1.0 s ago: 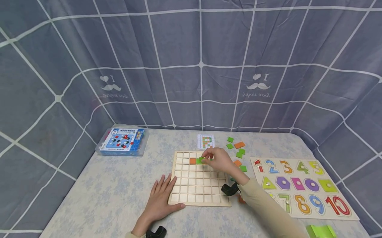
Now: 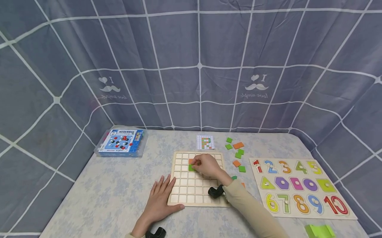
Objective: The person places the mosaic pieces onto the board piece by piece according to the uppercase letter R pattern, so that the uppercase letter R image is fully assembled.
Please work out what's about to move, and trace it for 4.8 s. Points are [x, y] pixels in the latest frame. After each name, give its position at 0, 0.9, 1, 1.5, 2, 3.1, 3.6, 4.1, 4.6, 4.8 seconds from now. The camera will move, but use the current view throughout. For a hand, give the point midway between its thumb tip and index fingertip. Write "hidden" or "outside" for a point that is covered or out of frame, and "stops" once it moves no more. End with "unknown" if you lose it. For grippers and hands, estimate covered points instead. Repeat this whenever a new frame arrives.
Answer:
right hand: [189, 167] [189, 167] [189, 167] [191, 166] [218, 153] [233, 161] [234, 163] [233, 163] [231, 161] [227, 160]

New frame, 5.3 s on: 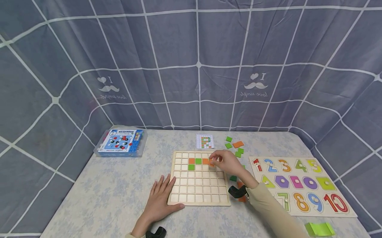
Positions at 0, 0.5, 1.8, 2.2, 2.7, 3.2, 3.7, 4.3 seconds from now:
orange square tile: [213, 163] [196, 169] [191, 174] stops
right hand: [208, 161] [191, 170] [188, 173] [188, 173] [189, 174] [194, 174] [213, 163] [236, 162]

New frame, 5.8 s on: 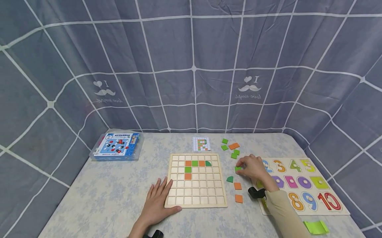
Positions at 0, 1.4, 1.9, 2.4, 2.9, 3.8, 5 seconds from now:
light green square tile: [238, 169] [234, 168] [228, 164] [209, 167] [193, 177] [188, 183] [188, 183]
right hand: [235, 171] [231, 169] [225, 166] [206, 169] [190, 179] [185, 183] [190, 182]

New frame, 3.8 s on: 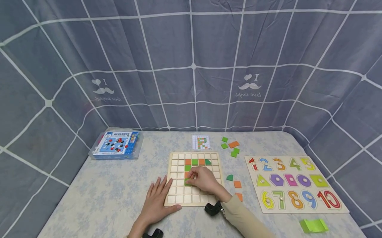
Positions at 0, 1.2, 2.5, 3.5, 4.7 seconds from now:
right hand: [185, 182] [189, 181] [234, 177] [234, 184] [230, 179]

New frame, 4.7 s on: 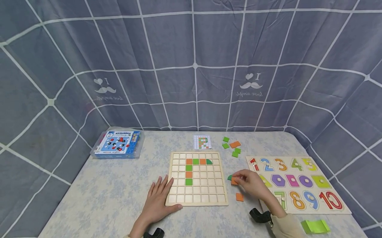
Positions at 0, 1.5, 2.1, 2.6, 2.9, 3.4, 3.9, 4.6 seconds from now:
orange square tile: [235, 181] [189, 187] stops
right hand: [231, 179] [185, 187] [186, 189] [186, 189] [186, 190] [198, 172] [228, 152] [232, 154]

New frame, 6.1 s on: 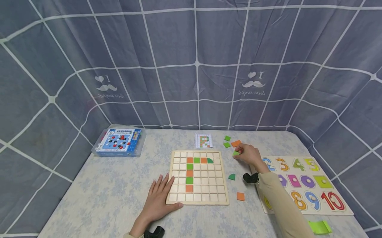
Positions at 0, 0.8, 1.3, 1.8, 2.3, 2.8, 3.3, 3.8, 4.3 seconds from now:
light green square tile: [236, 153] [232, 153] [210, 170] [191, 191] [188, 197] stops
right hand: [233, 155] [230, 154] [208, 171] [189, 193] [185, 198] [186, 198] [186, 197] [187, 198] [191, 190]

